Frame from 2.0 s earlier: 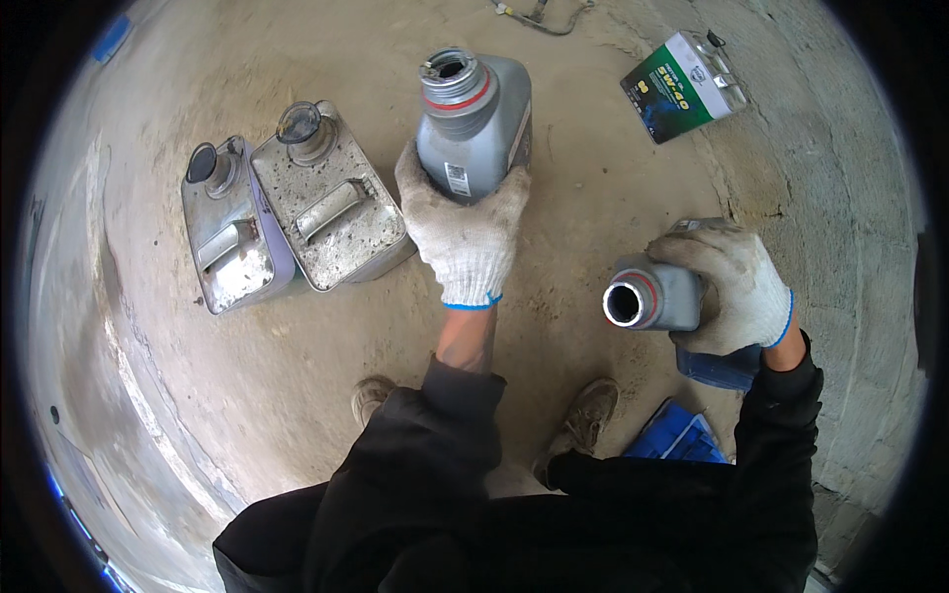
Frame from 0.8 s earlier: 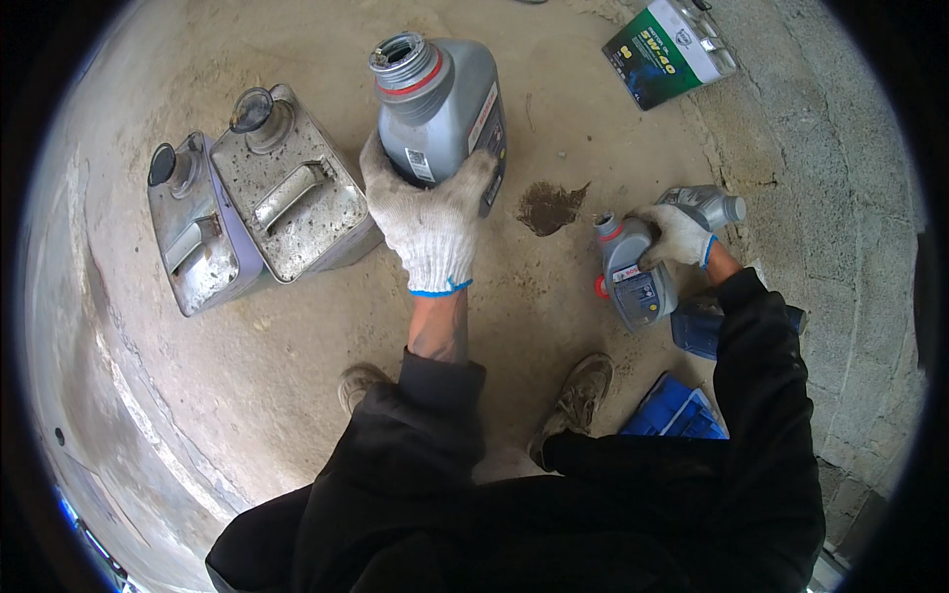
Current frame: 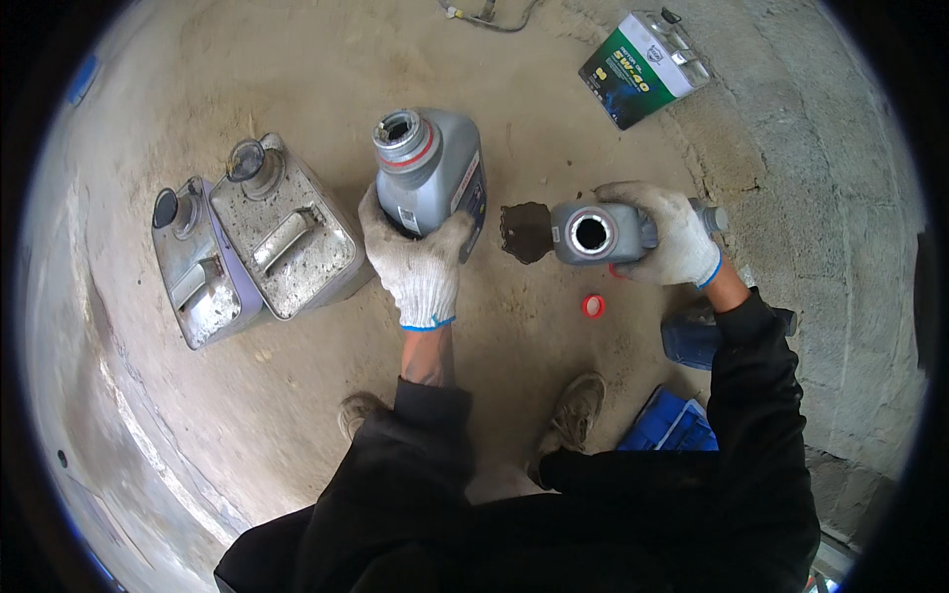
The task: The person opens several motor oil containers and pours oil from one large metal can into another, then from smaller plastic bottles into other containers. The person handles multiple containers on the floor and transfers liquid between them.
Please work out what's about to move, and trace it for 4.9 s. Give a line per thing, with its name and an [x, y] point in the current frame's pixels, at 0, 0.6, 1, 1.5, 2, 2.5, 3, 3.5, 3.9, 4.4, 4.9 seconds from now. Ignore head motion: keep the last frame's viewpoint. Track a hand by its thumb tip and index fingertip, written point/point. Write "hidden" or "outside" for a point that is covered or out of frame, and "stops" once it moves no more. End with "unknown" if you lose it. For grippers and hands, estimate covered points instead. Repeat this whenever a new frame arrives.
grey plastic oil bottle with red neck ring: [432, 178] [415, 203] [434, 194] [422, 204] [416, 219] [421, 231] [436, 224] [441, 256] [442, 269] [443, 266] [435, 265]
grey plastic oil bottle with red neck ring: [601, 234] [534, 317] [540, 307] stops
large blue plastic oil jug: [697, 337] [697, 337] [697, 337] [697, 337] [697, 337] [715, 337] [751, 198] [499, 108] [473, 145] [464, 154] [464, 154]
blue screw cap: [787, 322] [787, 322] [787, 322] [787, 322] [783, 319] [779, 318] [800, 99] [449, 23] [405, 95] [395, 90] [390, 90]
left hand: [459, 212]/[386, 177] [425, 232]/[374, 193] [442, 226]/[401, 184] [433, 230]/[380, 187] [434, 252]/[374, 214] [448, 258]/[377, 225] [458, 244]/[392, 219] [461, 278]/[405, 248] [451, 290]/[404, 255] [449, 289]/[402, 255] [449, 286]/[395, 254]
right hand: [621, 263]/[604, 194] [539, 346]/[534, 287] [544, 334]/[540, 276] [559, 339]/[544, 270] [754, 273]/[777, 256] [760, 336]/[760, 327] [840, 225]/[850, 175] [559, 71]/[538, 36] [486, 101]/[487, 56] [393, 121]/[398, 68] [399, 103]/[400, 72]

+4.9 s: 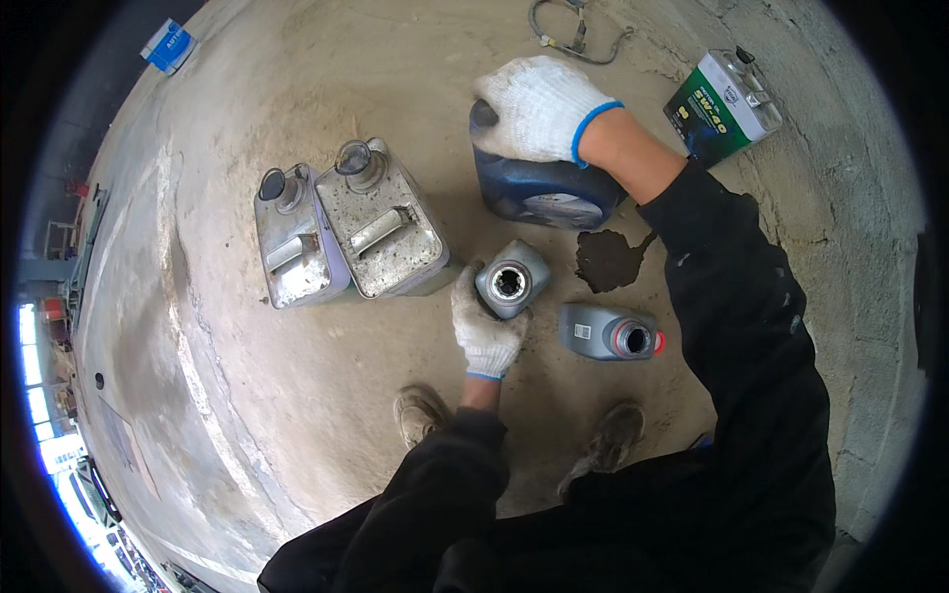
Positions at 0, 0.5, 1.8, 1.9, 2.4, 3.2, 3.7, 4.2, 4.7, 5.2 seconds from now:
grey plastic oil bottle with red neck ring: [512, 279] [510, 276] [506, 278] [504, 277] [514, 279] [499, 329] [511, 337] [523, 323] [535, 323] [533, 321]
large blue plastic oil jug: [546, 184] [546, 184] [546, 184] [546, 184] [555, 177] [549, 228] [554, 225] [565, 216] [576, 221] [581, 219]
blue screw cap: [485, 114] [477, 117] [696, 163] [694, 176] hidden hidden hidden hidden hidden hidden
left hand: [522, 299]/[477, 262] [523, 299]/[477, 262] [515, 303]/[468, 263] [513, 302]/[467, 262] [525, 303]/[480, 267] [503, 335]/[462, 303] [519, 339]/[473, 305] [535, 332]/[484, 297] [534, 339]/[501, 297] [532, 339]/[500, 296]
right hand: [493, 126]/[495, 98] [475, 143]/[493, 106] [679, 160]/[692, 145] [683, 180]/[694, 163] [593, 151]/[600, 141] [575, 228]/[596, 200] [579, 229]/[590, 196] [595, 216]/[587, 190] [602, 221]/[594, 192] [613, 221]/[603, 192]

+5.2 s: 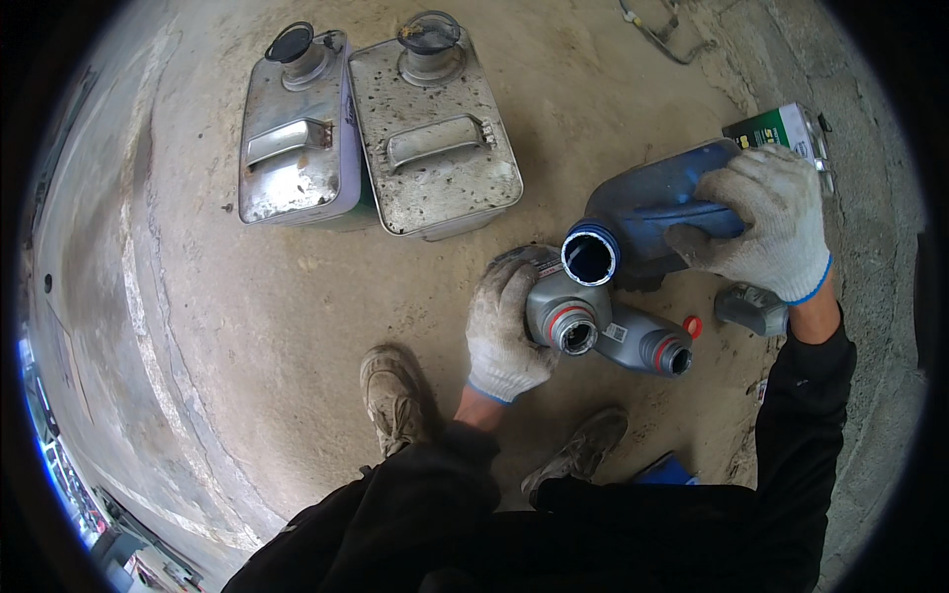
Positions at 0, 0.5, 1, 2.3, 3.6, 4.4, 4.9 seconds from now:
grey plastic oil bottle with red neck ring: [564, 305] [536, 284] [530, 264] [555, 255] [563, 254] stops
grey plastic oil bottle with red neck ring: [645, 339] [645, 339] [645, 339] [746, 216] [747, 189] [753, 182] [758, 179]
large blue plastic oil jug: [655, 211] [627, 164] [611, 150] stops
left hand: [552, 323]/[536, 267] [530, 298]/[495, 255] [537, 295]/[495, 232] [569, 284]/[512, 241] stops
right hand: [702, 229]/[714, 198] [688, 126]/[702, 112] [691, 90]/[700, 78] [729, 259]/[757, 166] [764, 237]/[762, 133] [770, 236]/[763, 131] [777, 234]/[766, 129]

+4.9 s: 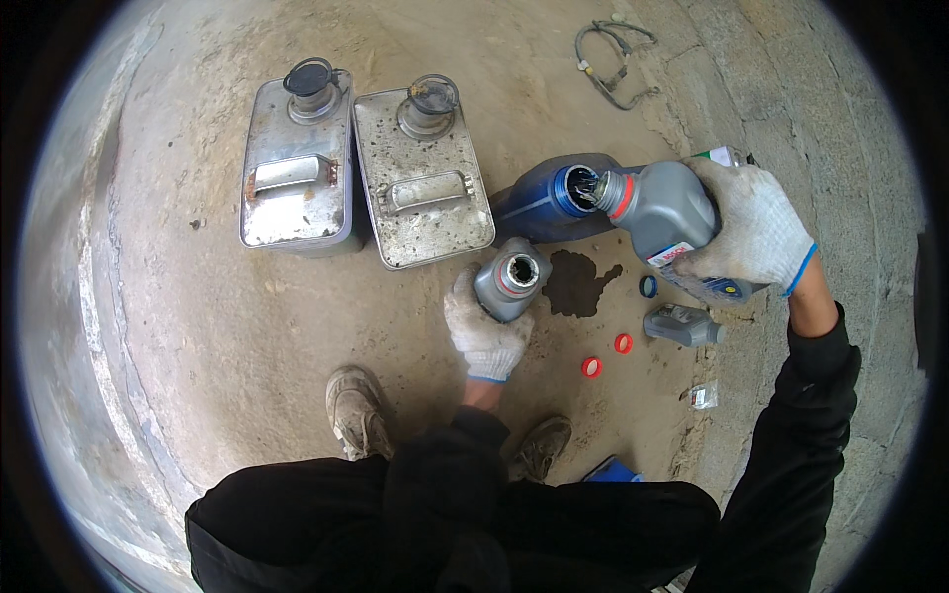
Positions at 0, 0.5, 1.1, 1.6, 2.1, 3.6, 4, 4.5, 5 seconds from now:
grey plastic oil bottle with red neck ring: [512, 280] [513, 280] [515, 279] [515, 281] [516, 279] [513, 280] [503, 280] [508, 281] [636, 279]
grey plastic oil bottle with red neck ring: [676, 225] [679, 223] [685, 219] [645, 178] [667, 141] [653, 187] [659, 201] [688, 324] [661, 371]
left hand: [516, 306]/[469, 267] [517, 308]/[471, 266] [521, 305]/[472, 267] [519, 307]/[472, 266] [522, 311]/[472, 265] [521, 309]/[467, 267] [512, 311]/[462, 266] [528, 315]/[479, 265] [655, 307]/[608, 262]
right hand: [693, 262]/[689, 180] [690, 253]/[688, 174] [697, 249]/[693, 171] [691, 190]/[686, 139] [654, 141]/[606, 104] [701, 202]/[654, 118] [682, 242]/[691, 152] [683, 344]/[711, 298] [648, 382]/[679, 365]

